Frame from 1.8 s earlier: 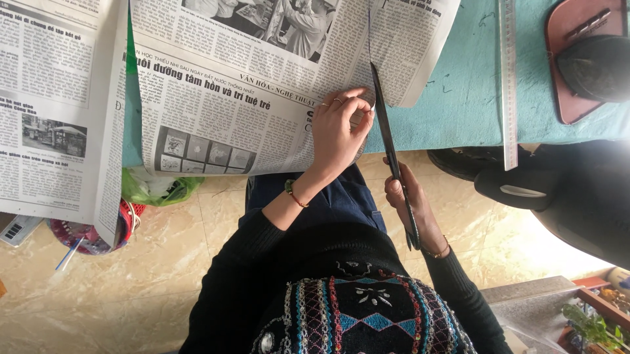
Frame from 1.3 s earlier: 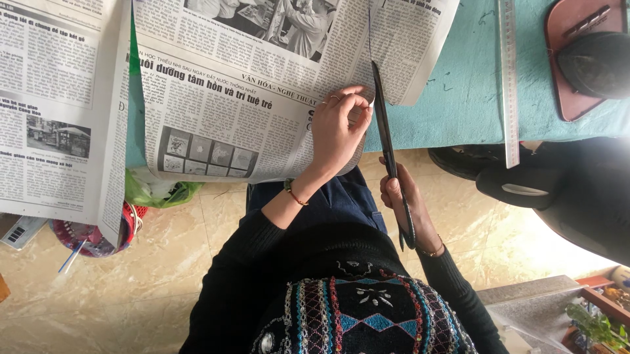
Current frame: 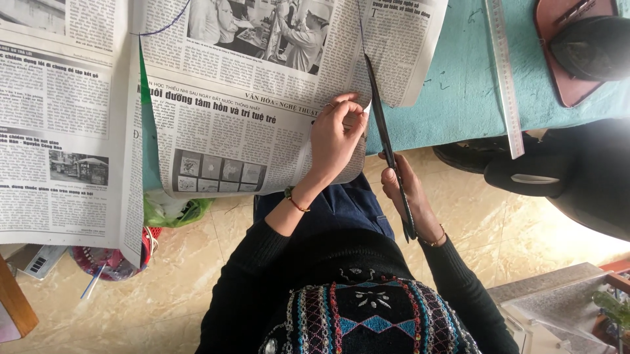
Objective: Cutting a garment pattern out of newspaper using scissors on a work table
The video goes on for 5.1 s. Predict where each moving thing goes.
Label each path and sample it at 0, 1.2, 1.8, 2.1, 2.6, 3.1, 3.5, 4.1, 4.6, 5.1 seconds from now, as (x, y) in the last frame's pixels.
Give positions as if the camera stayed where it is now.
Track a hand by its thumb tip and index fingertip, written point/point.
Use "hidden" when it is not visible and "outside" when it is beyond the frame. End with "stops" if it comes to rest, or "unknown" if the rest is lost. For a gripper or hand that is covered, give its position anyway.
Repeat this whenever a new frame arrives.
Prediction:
large black scissors: (388, 150) (381, 144) (376, 130) (375, 131) (373, 119) (375, 117) (374, 117) (373, 110) (370, 104) (370, 94)
large newspaper sheet with drawn pattern: (182, 79) (171, 77) (168, 68) (168, 65) (167, 64) (169, 66) (168, 64) (163, 61) (160, 61) (157, 58)
left hand: (364, 115)/(360, 116) (363, 116)/(359, 118) (362, 118)/(359, 119) (363, 117)/(359, 119) (356, 113)/(354, 116) (337, 37)/(343, 11) (337, 29)/outside (336, 31)/outside (335, 29)/(341, 1) (335, 29)/outside
right hand: (385, 167)/(379, 157) (382, 159)/(370, 151) (378, 144)/(366, 138) (377, 145)/(365, 140) (375, 134)/(361, 131) (370, 131)/(369, 148) (367, 131)/(369, 148) (366, 125)/(367, 143) (365, 118)/(367, 138) (365, 107)/(362, 123)

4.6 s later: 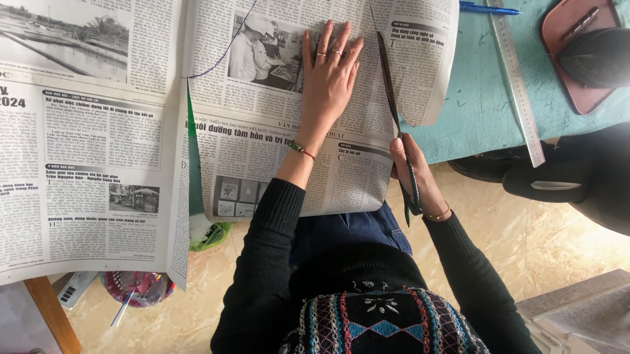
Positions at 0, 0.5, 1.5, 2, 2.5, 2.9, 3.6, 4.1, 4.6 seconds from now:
large black scissors: (397, 126) (396, 117) (399, 105) (401, 95) (400, 87) (399, 80) (399, 69) (398, 66) (398, 57)
large newspaper sheet with drawn pattern: (204, 100) (202, 98) (204, 95) (204, 94) (205, 92) (204, 90) stops
right hand: (393, 139)/(395, 157) (393, 129)/(389, 143) (398, 117)/(398, 133) (399, 108)/(400, 125) (399, 100)/(405, 118) (399, 94)/(407, 113) (397, 81)/(402, 102) (397, 77)/(400, 97) (396, 66)/(396, 86)

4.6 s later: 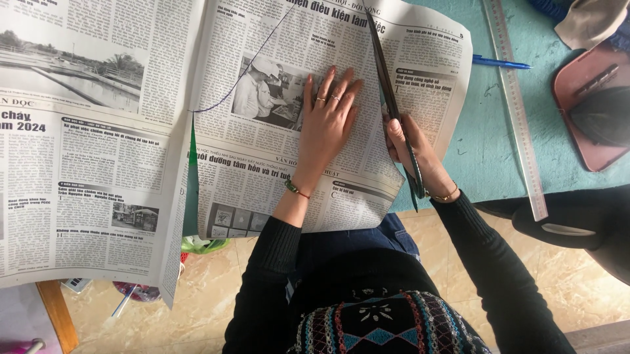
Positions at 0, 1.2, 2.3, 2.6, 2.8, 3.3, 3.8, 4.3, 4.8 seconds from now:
large black scissors: (393, 111) (391, 96) (389, 86) (391, 85) (392, 83) (412, 59) outside outside outside
large newspaper sheet with drawn pattern: (207, 122) (205, 122) (206, 122) (206, 122) (206, 122) (199, 126) (179, 140) (187, 123) (190, 133)
curved newspaper offcut: hidden hidden hidden hidden hidden (440, 45) (422, 28) stops
left hand: (357, 106)/(361, 81) (357, 104)/(362, 80) (357, 104)/(362, 79) (357, 104)/(362, 79) (358, 104)/(362, 79) (352, 104)/(361, 82) (195, 233)/(193, 226) (207, 246)/(198, 229) (172, 253)/(175, 259)
right hand: (389, 120)/(389, 136) (391, 102)/(382, 120) (387, 91)/(381, 107) (389, 90)/(381, 106) (390, 89)/(382, 105) (395, 71)/(416, 66) (392, 18)/(403, 8) outside outside

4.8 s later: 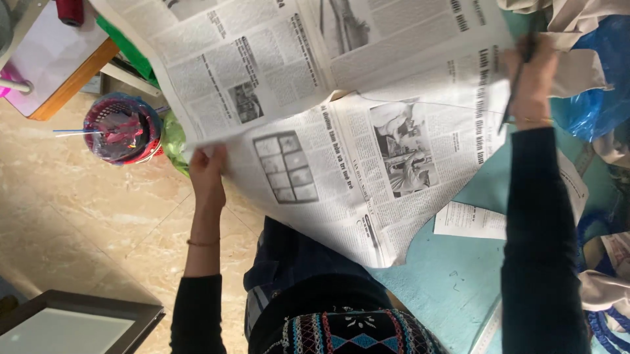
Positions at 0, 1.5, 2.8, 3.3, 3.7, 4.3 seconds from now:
large black scissors: (526, 57) outside (454, 290) (422, 310) (422, 314) (424, 300)
large newspaper sheet with drawn pattern: (330, 98) (307, 82) (333, 101) (332, 124) (324, 130) (318, 132)
left hand: (222, 147)/(218, 152) (186, 109)/(184, 109) (260, 6)/outside (400, 246)/(425, 219) (408, 242)/(416, 220) (408, 242)/(412, 224)
right hand: (507, 54)/(522, 35) outside (434, 299)/(432, 293) (436, 327)/(400, 302) (428, 338)/(411, 303) (419, 320)/(421, 290)

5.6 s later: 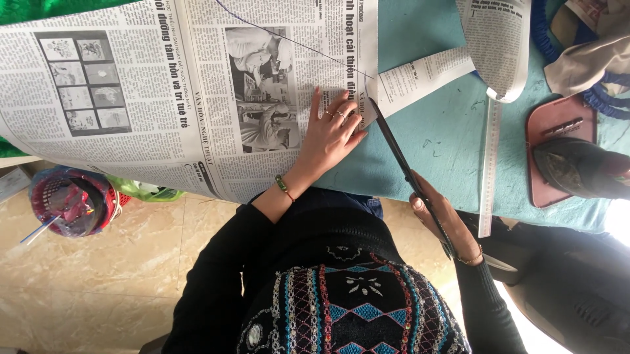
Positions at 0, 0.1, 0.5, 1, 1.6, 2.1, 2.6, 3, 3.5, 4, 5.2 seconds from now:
large black scissors: (409, 177) (409, 175) (407, 173) (406, 173) (401, 175) (394, 173) (384, 170) (379, 168) (377, 169) (372, 168) (390, 166)
large newspaper sheet with drawn pattern: (202, 81) (202, 81) (202, 82) (203, 82) (201, 80) (201, 74) (199, 69) (198, 67) (197, 62) (194, 53) (198, 60)
left hand: (365, 131)/(359, 118) (366, 132)/(358, 119) (366, 132)/(359, 119) (362, 129)/(357, 121) (356, 125)/(353, 126) (355, 124)/(351, 126) (352, 125)/(349, 127) (351, 124)/(347, 126) (350, 122)/(346, 125) (349, 122)/(343, 124) (352, 119)/(349, 119)
right hand: (411, 198)/(406, 169) (411, 196)/(406, 169) (409, 196)/(407, 167) (408, 190)/(402, 165) (405, 191)/(395, 167) (395, 187)/(388, 166) (383, 184)/(379, 165) (380, 183)/(373, 166) (378, 183)/(374, 165) (370, 179)/(368, 164) (396, 182)/(391, 164)

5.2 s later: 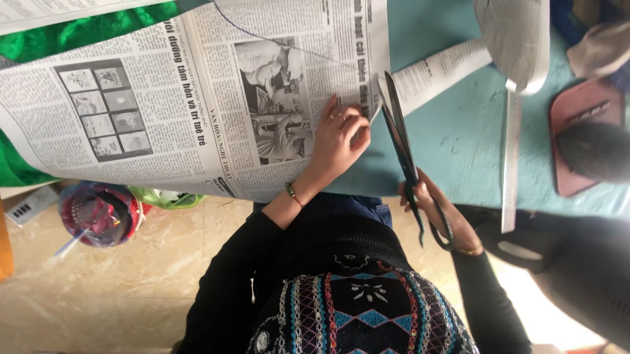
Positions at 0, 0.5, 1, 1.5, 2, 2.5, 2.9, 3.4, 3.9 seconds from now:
large black scissors: (409, 169) (449, 117) (441, 96) (436, 96) (433, 96) (423, 89) (416, 86) (401, 80) (391, 73)
large newspaper sheet with drawn pattern: (212, 81) (222, 91) (233, 90) stops
right hand: (417, 186)/(410, 167) (471, 128)/(434, 120) (466, 107)/(428, 96) (458, 112)/(426, 97) (456, 107)/(425, 94) (446, 106)/(419, 98) (432, 99)/(412, 99) (416, 93)/(404, 93) (404, 87)/(396, 84)

